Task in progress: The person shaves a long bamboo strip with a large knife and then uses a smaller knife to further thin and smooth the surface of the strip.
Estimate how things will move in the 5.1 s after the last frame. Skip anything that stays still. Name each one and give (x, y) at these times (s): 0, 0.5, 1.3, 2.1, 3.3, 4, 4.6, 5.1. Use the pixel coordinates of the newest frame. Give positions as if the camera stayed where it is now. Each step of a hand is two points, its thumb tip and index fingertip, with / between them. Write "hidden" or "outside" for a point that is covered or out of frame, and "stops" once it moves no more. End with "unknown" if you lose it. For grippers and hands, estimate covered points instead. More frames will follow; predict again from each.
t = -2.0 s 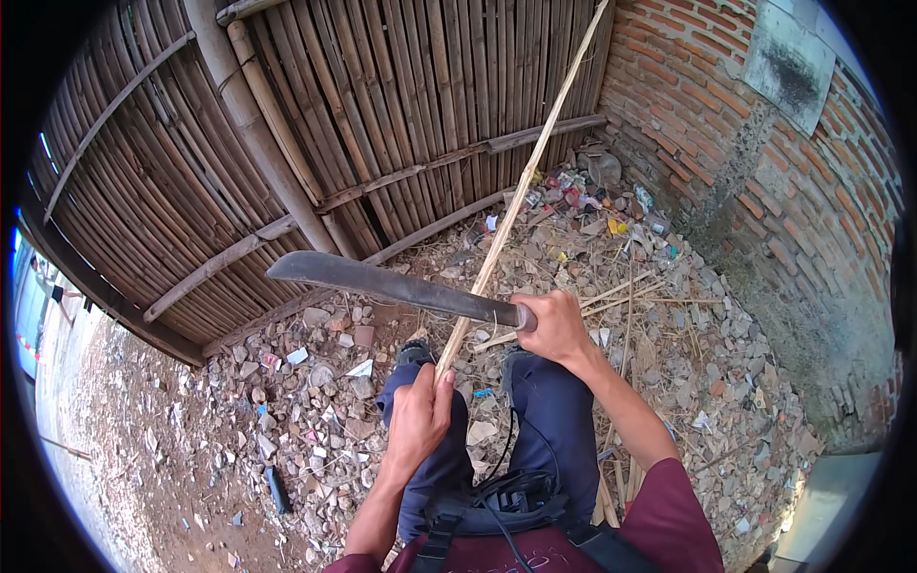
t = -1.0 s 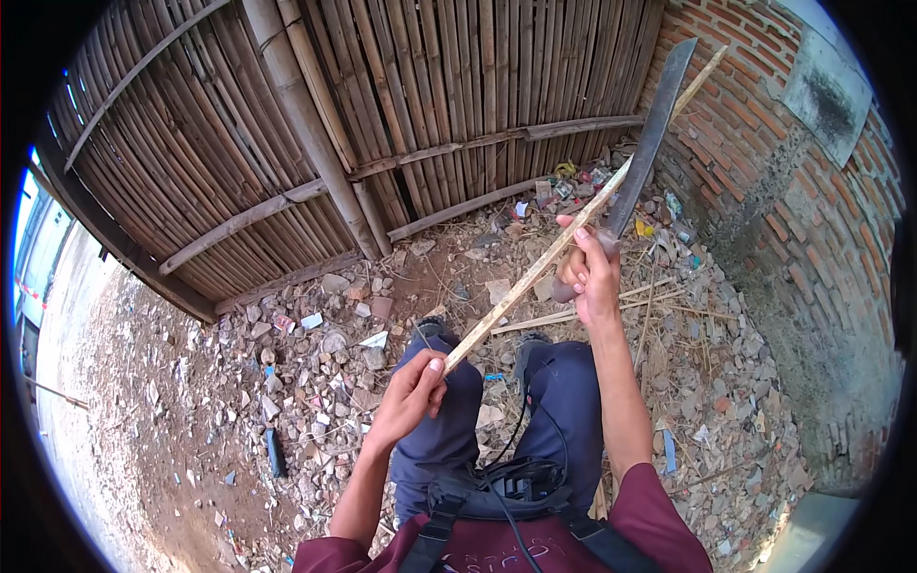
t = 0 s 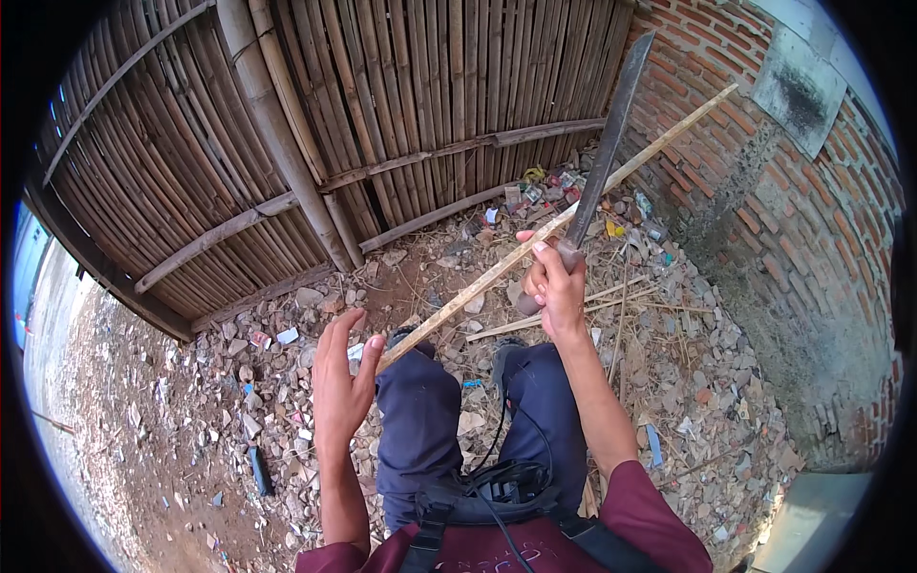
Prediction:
long bamboo strip: (542, 236) (511, 255) (505, 224) (506, 232) (505, 246) (496, 258) (493, 270) (473, 272)
large machete knife: (602, 165) (503, 182) (440, 212) (402, 277) (422, 265) (497, 185) (464, 239) (591, 148)
left hand: (374, 341)/(349, 314) (449, 322)/(442, 329) (451, 331)/(454, 343) (447, 346)/(438, 355) (427, 370)/(415, 379) (398, 392)/(387, 394) (382, 400)/(370, 407) (352, 415)/(343, 423)
right hand: (537, 243)/(519, 240) (500, 289)/(485, 286) (513, 305)/(514, 290) (512, 314)/(507, 302) (523, 301)/(517, 287) (555, 265)/(554, 249) (563, 257)/(559, 248) (611, 223)/(613, 213)

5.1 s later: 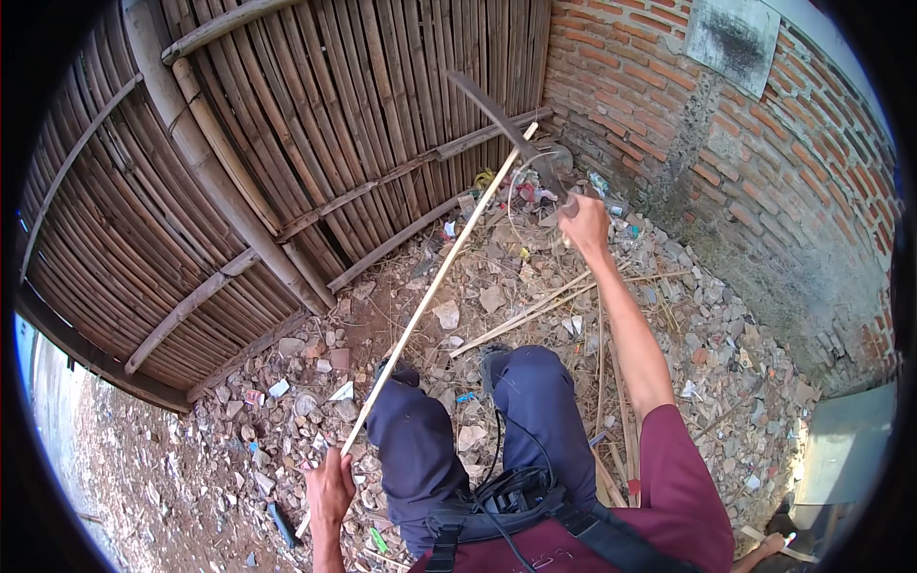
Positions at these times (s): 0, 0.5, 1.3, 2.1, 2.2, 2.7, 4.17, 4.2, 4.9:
long bamboo strip: (430, 294) (330, 316) (352, 256) (401, 230) (409, 218) (360, 144) (400, 295) (403, 303) (412, 309)
large machete knife: (521, 143) (591, 260) (634, 420) (617, 416) stops
small green-handled knife: (593, 434) (593, 434) (593, 434) (593, 434) (593, 434) hidden (531, 222) (534, 224) (564, 238)
left hand: (346, 456)/(341, 465) (304, 447)/(309, 462) (308, 402)/(312, 423) (372, 355)/(379, 379) (376, 344)/(383, 369) (359, 213)/(384, 236) (408, 337)/(390, 287) (395, 336)/(374, 281) (399, 329)/(385, 346)
right hand: (558, 213)/(559, 202) (587, 299)/(590, 305) (627, 448)/(634, 452) (574, 451)/(578, 458) (577, 450)/(581, 457) (599, 417)/(594, 423) (541, 251)/(550, 252) (546, 252)/(556, 252) (555, 247)/(547, 241)

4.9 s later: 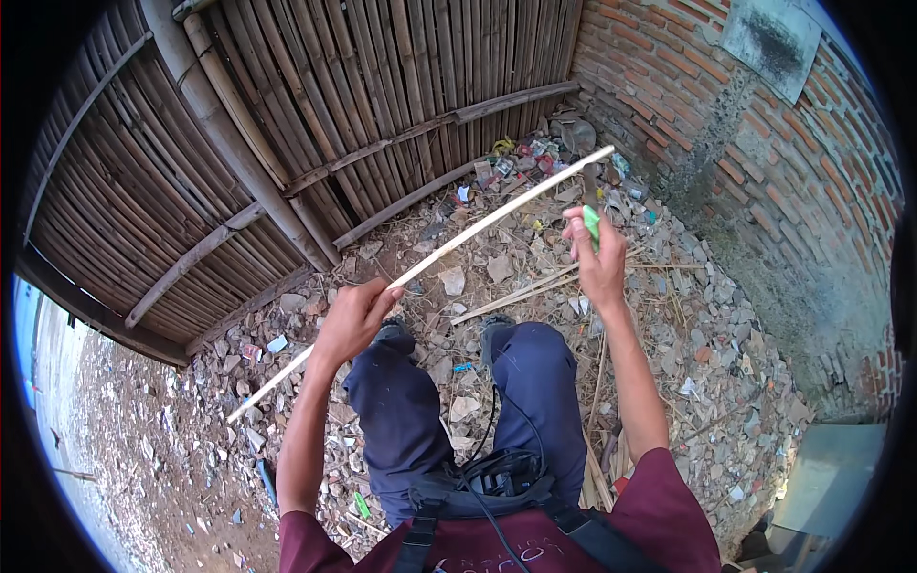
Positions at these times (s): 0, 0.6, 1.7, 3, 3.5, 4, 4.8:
long bamboo strip: (415, 269) (449, 251) (461, 271) (447, 278) (448, 290) (457, 284) (459, 295)
small green-handled knife: (587, 208) (479, 226) (473, 243) (464, 241) (466, 251) (476, 238) (497, 240)
left hand: (400, 289)/(384, 306) (436, 275)/(447, 299) (462, 296)/(459, 317) (445, 314)/(435, 326) (451, 309)/(441, 327) (462, 309)/(449, 332) (445, 324)/(454, 341)
right hand: (575, 220)/(567, 213) (489, 251)/(485, 246) (498, 248)/(490, 234) (488, 229)/(479, 228) (488, 241)/(477, 234) (494, 213)/(490, 217) (512, 237)/(503, 232)

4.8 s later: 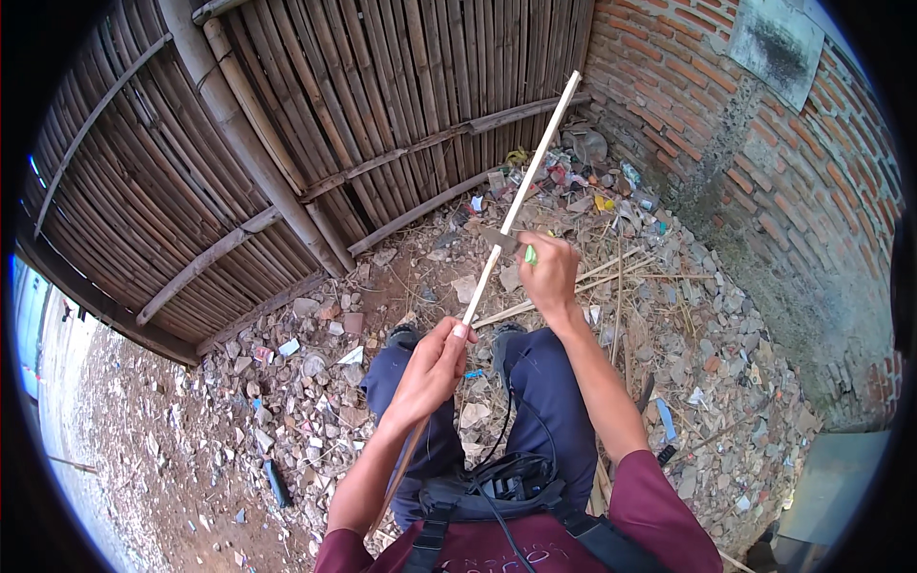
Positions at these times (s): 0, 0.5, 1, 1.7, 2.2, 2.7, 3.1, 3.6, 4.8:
long bamboo strip: (476, 298) (478, 301) (470, 296) (471, 314) (476, 320) (406, 292) (448, 246) (452, 259) (450, 274)
small green-handled knife: (513, 245) (495, 264) (488, 255) (574, 174) (568, 167) (629, 214) (529, 158) (504, 205) (462, 246)
left hand: (462, 326)/(470, 343) (470, 332)/(464, 346) (461, 330)/(455, 343) (441, 380)/(433, 390) (440, 405)/(432, 413) (394, 344)/(395, 368) (439, 260)/(446, 289) (450, 272)/(466, 295) (455, 288)/(453, 298)
right hand: (527, 245)/(518, 240) (505, 259)/(504, 253) (508, 235)/(506, 239) (559, 182)/(559, 181) (585, 163)/(576, 164) (615, 221)/(608, 226) (514, 180)/(489, 169) (489, 220)/(471, 210) (483, 248)/(470, 236)

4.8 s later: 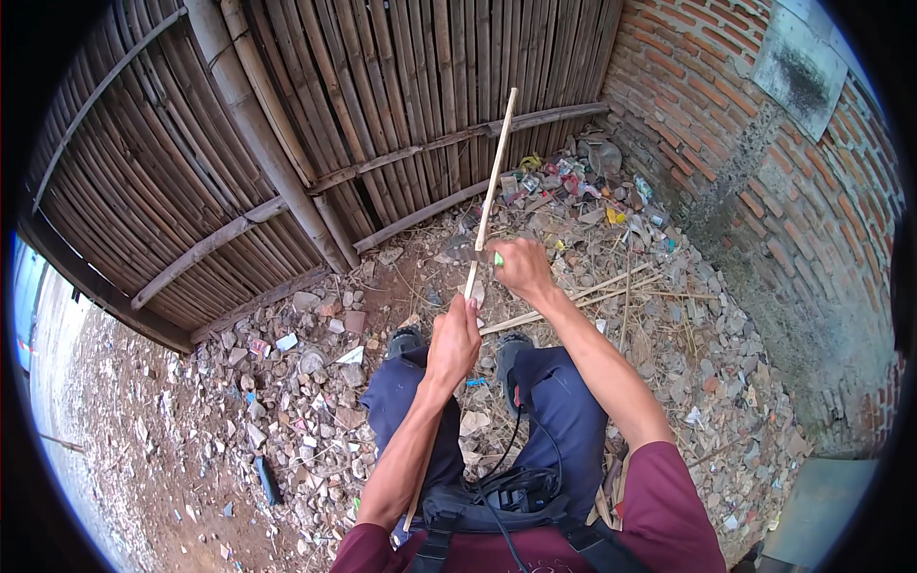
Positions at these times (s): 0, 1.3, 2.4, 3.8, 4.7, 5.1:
long bamboo strip: (468, 286) (476, 287) (475, 288) (459, 343) (423, 351) (454, 287)
small green-handled knife: (480, 256) (486, 253) (490, 237) (543, 213) (623, 230) (564, 221)
left hand: (473, 301)/(469, 311) (478, 297)/(478, 307) (473, 301)/(465, 311) (438, 398)/(426, 410) (400, 425)/(397, 440) (447, 313)/(446, 334)
right hand: (501, 260)/(489, 246) (505, 256)/(494, 244) (507, 233)/(502, 233) (536, 229)/(530, 232) (612, 239)/(614, 246) (557, 237)/(544, 239)

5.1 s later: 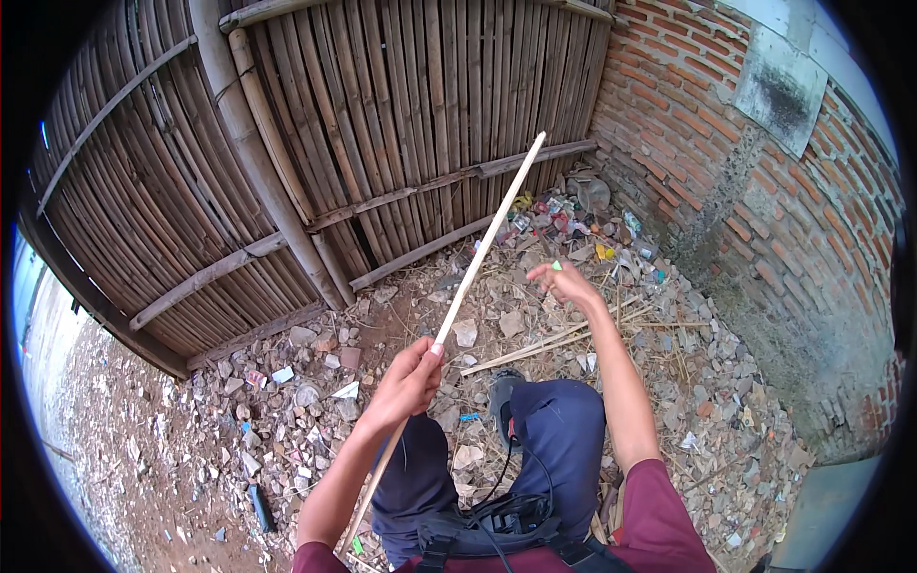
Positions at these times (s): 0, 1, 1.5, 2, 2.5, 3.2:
long bamboo strip: (447, 324) (477, 311) (472, 311) (476, 312) (481, 316) (492, 350)
small green-handled knife: (555, 259) (510, 270) (482, 299) (481, 295) (521, 249) (568, 231)
left hand: (441, 348)/(440, 368) (479, 319)/(484, 338) (475, 322)/(474, 334) (476, 319)/(475, 336) (482, 329)/(479, 347) (492, 369)/(481, 377)
right hand: (547, 275)/(535, 277) (516, 284)/(504, 285) (505, 305)/(495, 296) (497, 294)/(495, 290) (537, 261)/(530, 247) (569, 242)/(568, 245)

